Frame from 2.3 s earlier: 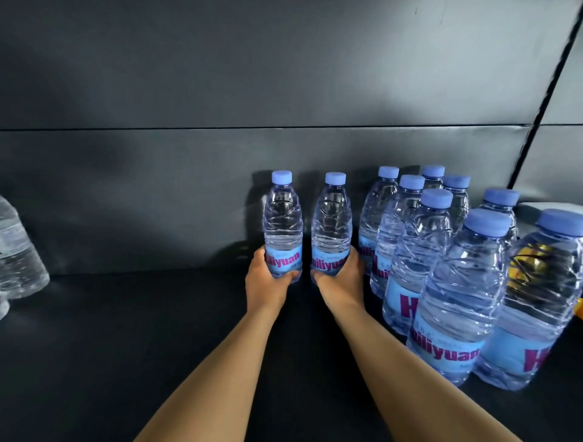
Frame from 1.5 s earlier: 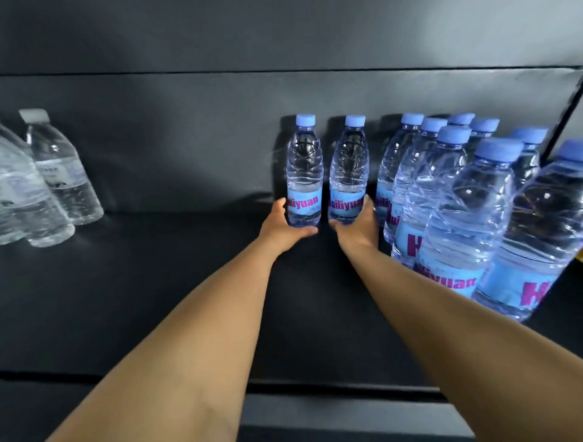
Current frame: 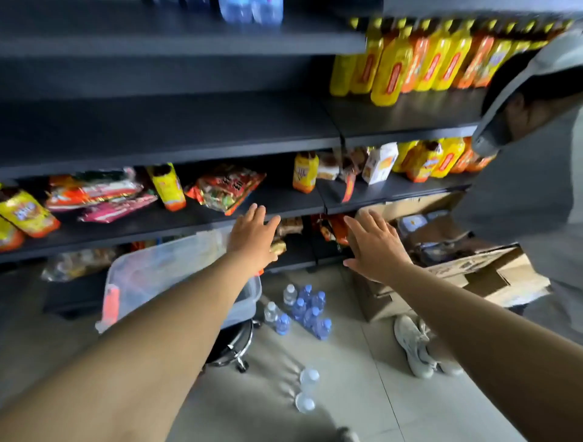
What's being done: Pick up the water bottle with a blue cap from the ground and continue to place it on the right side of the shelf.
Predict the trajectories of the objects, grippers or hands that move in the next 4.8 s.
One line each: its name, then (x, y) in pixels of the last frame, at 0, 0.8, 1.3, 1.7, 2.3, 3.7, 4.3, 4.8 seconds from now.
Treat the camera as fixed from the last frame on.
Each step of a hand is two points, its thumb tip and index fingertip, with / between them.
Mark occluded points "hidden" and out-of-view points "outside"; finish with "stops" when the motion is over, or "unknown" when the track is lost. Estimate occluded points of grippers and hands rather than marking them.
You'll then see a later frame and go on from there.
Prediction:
blue-capped water bottle: (282, 324) (282, 324) (287, 327) (308, 296) outside outside outside outside
blue-capped water bottle: (323, 329) (323, 329) (321, 337) (335, 299) outside outside outside outside
left hand: (275, 254)/(275, 212) (295, 333)/(281, 317) (292, 327)/(287, 319) (317, 291)/(307, 279) outside outside outside outside
right hand: (343, 259)/(347, 211) (322, 340)/(333, 319) (320, 331)/(326, 318) (328, 285)/(337, 270) outside outside outside outside

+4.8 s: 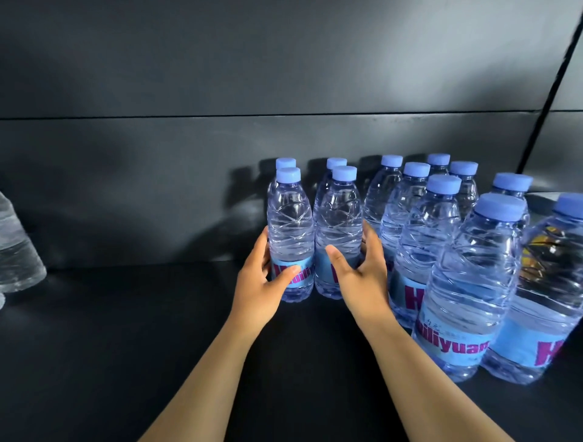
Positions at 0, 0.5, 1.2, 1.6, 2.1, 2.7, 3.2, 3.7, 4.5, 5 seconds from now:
blue-capped water bottle: (291, 236) (290, 233) (285, 203) stops
blue-capped water bottle: (339, 233) (338, 231) (323, 205) stops
left hand: (296, 268)/(276, 226) (294, 269)/(277, 227) (291, 279)/(275, 216) unknown
right hand: (328, 245)/(358, 215) (328, 245)/(359, 217) (338, 261)/(351, 199) unknown

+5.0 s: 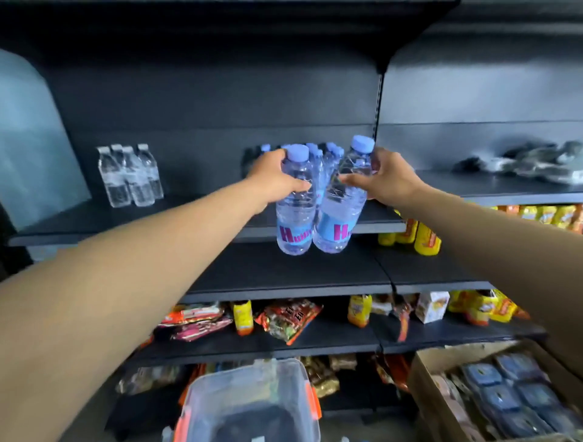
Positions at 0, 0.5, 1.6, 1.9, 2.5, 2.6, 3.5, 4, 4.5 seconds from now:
blue-capped water bottle: (296, 200) (251, 162) (263, 177) stops
blue-capped water bottle: (343, 196) (290, 154) (283, 176) stops
left hand: (310, 185)/(298, 159) (259, 147)/(249, 129) (268, 167)/(265, 158) (268, 167)/(263, 159) (270, 166)/(262, 160) (271, 166)/(263, 160) (254, 165)/(255, 138) (271, 256)/(276, 218) (332, 363)/(337, 325)
right hand: (337, 177)/(348, 161) (282, 136)/(293, 124) (279, 166)/(290, 157) (278, 166)/(293, 158) (278, 167)/(294, 156) (278, 167)/(294, 156) (296, 164)/(304, 136) (329, 257)/(344, 222) (392, 375)/(403, 341)

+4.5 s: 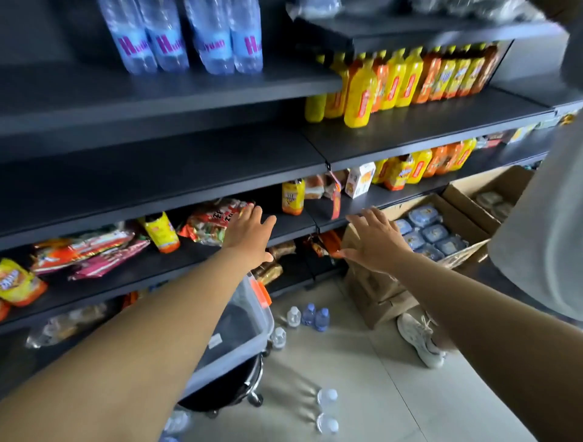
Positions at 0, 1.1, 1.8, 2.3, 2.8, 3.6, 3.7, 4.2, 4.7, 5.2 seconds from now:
blue-capped water bottle: (309, 315) (309, 315) (311, 311) (312, 313) (318, 301) (230, 166) (144, 80) outside (81, 12) (100, 17)
blue-capped water bottle: (322, 319) (322, 319) (322, 317) (326, 317) (337, 302) (293, 158) (232, 57) outside (140, 5) (151, 16)
left hand: (275, 256)/(274, 214) (313, 322)/(300, 310) (313, 312)/(308, 303) (314, 312)/(309, 306) (320, 296)/(313, 290) (233, 129)/(219, 106) (154, 30)/outside outside outside outside
right hand: (341, 250)/(349, 214) (332, 324)/(339, 311) (321, 324)/(322, 309) (325, 321)/(327, 309) (336, 304)/(338, 292) (277, 136)/(282, 113) (203, 20)/(227, 4) outside outside (132, 4)/outside

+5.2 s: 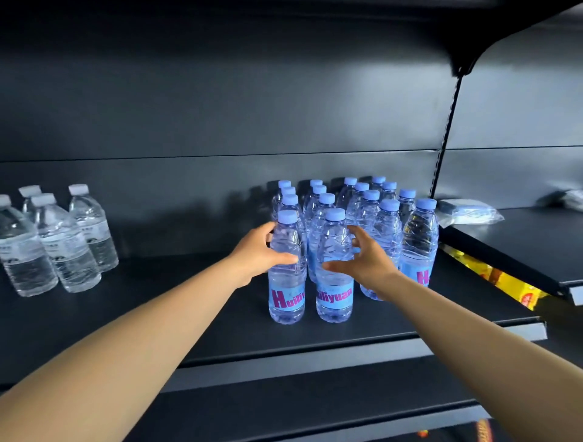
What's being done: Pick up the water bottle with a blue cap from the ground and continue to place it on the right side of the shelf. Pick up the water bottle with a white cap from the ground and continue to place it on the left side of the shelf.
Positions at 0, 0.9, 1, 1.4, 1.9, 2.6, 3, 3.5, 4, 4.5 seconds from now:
blue-capped water bottle: (287, 268) (296, 258) (296, 259) (297, 258) (299, 258) (294, 284) stops
blue-capped water bottle: (334, 266) (339, 256) (339, 256) (337, 255) (336, 256) (341, 296) stops
left hand: (297, 260)/(292, 231) (304, 249)/(289, 219) (304, 248)/(289, 219) (304, 249)/(291, 220) (309, 250)/(292, 221) (299, 400)/(295, 309) outside outside outside outside
right hand: (324, 263)/(344, 226) (328, 256)/(341, 232) (325, 252)/(346, 231) (330, 254)/(335, 235) (335, 253)/(340, 230) (409, 407)/(407, 321) outside outside outside outside

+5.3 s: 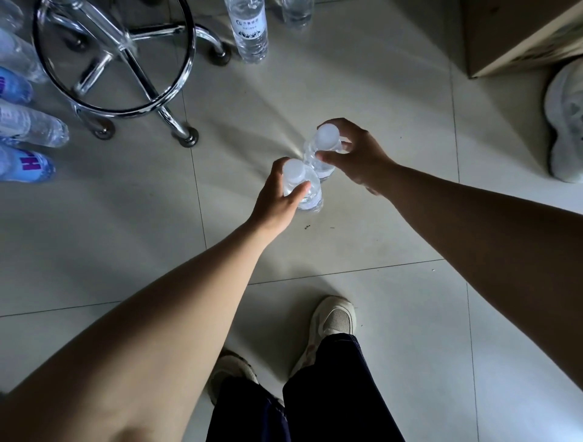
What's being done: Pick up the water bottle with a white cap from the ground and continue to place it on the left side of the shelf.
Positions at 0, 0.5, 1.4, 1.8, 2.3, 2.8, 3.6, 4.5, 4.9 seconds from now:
white-capped water bottle: (302, 185) (254, 164) hidden hidden hidden hidden hidden hidden hidden
white-capped water bottle: (322, 151) (326, 123) hidden hidden hidden hidden hidden hidden hidden
left hand: (310, 182)/(297, 166) (242, 145)/(232, 127) unknown
right hand: (317, 152)/(320, 130) (324, 102)/(330, 68) unknown

